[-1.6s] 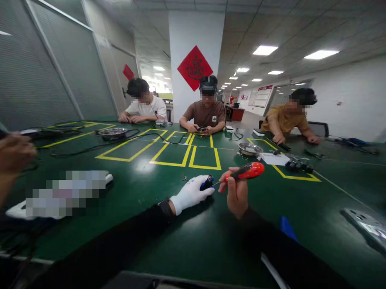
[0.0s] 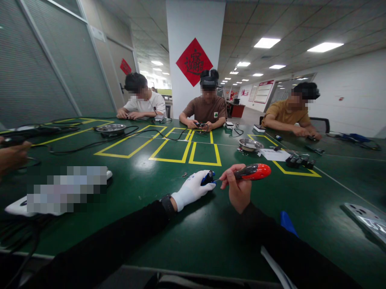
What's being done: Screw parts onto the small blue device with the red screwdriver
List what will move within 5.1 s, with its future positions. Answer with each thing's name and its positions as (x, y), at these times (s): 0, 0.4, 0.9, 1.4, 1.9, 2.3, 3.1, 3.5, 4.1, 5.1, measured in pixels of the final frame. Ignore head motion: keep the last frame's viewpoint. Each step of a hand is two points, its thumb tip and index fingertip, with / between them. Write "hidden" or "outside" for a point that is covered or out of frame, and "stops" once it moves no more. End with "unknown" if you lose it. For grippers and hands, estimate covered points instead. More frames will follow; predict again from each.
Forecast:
red and black screwdriver: (244, 174) (238, 159) (239, 168) (235, 165) (236, 164) (239, 164) (240, 164) (242, 167) (242, 166) (235, 165)
right hand: (228, 170)/(229, 172) (228, 167)/(228, 159) (223, 168)/(228, 156) (222, 170)/(224, 160) (226, 169)/(231, 152) (226, 167)/(230, 159) (231, 167)/(233, 156) (229, 168)/(230, 166) (226, 167)/(226, 166) (224, 171)/(222, 165)

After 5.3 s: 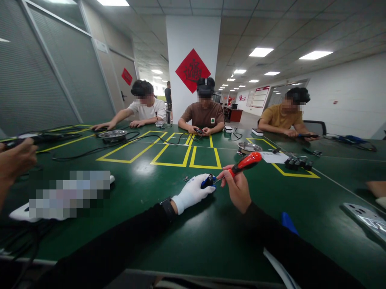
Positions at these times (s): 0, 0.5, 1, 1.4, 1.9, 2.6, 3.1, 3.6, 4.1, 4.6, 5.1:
right hand: (226, 171)/(224, 169) (224, 175)/(221, 173) (224, 175)/(221, 172) (224, 175)/(221, 173) (226, 174)/(222, 173) (229, 169)/(230, 159) (229, 166)/(233, 164) (226, 169)/(232, 160) (231, 169)/(232, 156) (234, 169)/(235, 162) (225, 171)/(229, 166)

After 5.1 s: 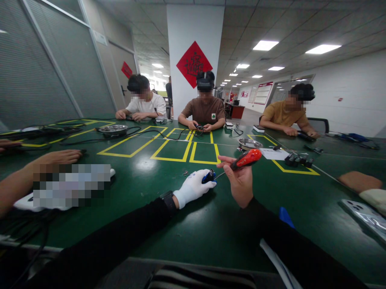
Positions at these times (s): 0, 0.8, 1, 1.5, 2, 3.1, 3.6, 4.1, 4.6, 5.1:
red and black screwdriver: (239, 163) (241, 165) (235, 161) (232, 168) (253, 166) (235, 168) (230, 169) (221, 171) (217, 171) (222, 170)
left hand: (216, 183)/(213, 178) (215, 183)/(212, 178) (215, 184)/(212, 179) (215, 184)/(213, 179) (217, 185)/(214, 171) (211, 186)/(214, 166) (201, 167)/(199, 150) (190, 168)/(187, 160) stops
right hand: (224, 165)/(229, 160) (227, 166)/(229, 162) (226, 168)/(223, 161) (221, 174)/(218, 171) (239, 166)/(235, 163) (228, 164)/(231, 164) (225, 167)/(229, 165) (224, 168)/(224, 168) (219, 169)/(219, 168) (227, 167)/(226, 167)

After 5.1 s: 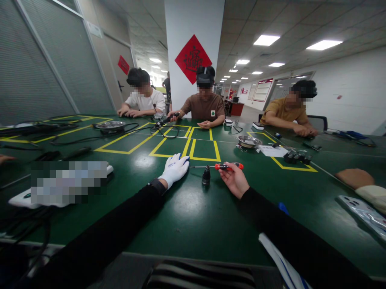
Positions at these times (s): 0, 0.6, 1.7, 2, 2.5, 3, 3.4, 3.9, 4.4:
red and black screwdriver: (222, 166) (224, 162) (221, 171) (224, 173) (228, 176) (221, 172) (219, 166) stops
left hand: (188, 163)/(188, 158) (194, 157)/(192, 162) (205, 161)/(208, 162) (211, 170)/(215, 165) (206, 166)/(203, 146) (211, 186)/(212, 162) (211, 185)/(212, 168) stops
right hand: (227, 164)/(226, 164) (230, 162)/(230, 159) (213, 173)/(213, 168) (213, 177)/(212, 175) (227, 160)/(225, 160) (212, 177)/(212, 178) stops

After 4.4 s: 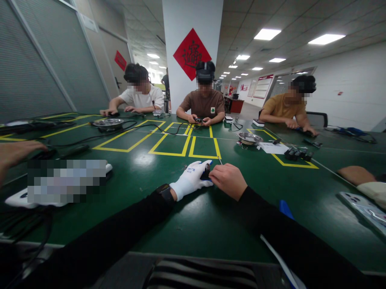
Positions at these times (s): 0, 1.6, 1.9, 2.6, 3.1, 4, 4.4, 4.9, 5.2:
red and black screwdriver: (220, 162) (226, 157) (227, 152) (238, 163) (236, 159) (250, 154) (245, 162) (240, 162) (242, 162)
right hand: (211, 176)/(212, 177) (232, 158)/(233, 160) (234, 154)/(235, 157) (245, 152)/(240, 155) (246, 153)/(239, 154) (251, 151)/(246, 147) (236, 164)/(233, 157) (228, 166)/(226, 161) (228, 167)/(227, 161)

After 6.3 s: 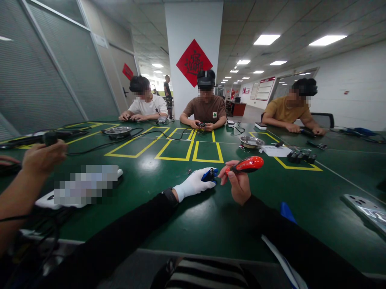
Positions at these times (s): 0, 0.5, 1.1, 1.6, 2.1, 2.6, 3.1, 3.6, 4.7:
red and black screwdriver: (241, 167) (239, 167) (239, 165) (234, 159) (237, 159) (235, 154) (235, 158) (235, 158) (236, 162)
right hand: (228, 171)/(229, 166) (228, 171)/(224, 167) (225, 171)/(223, 165) (221, 165)/(226, 160) (223, 164)/(227, 162) (228, 159)/(226, 148) (225, 163)/(226, 151) (224, 163)/(224, 154) (224, 168)/(222, 165)

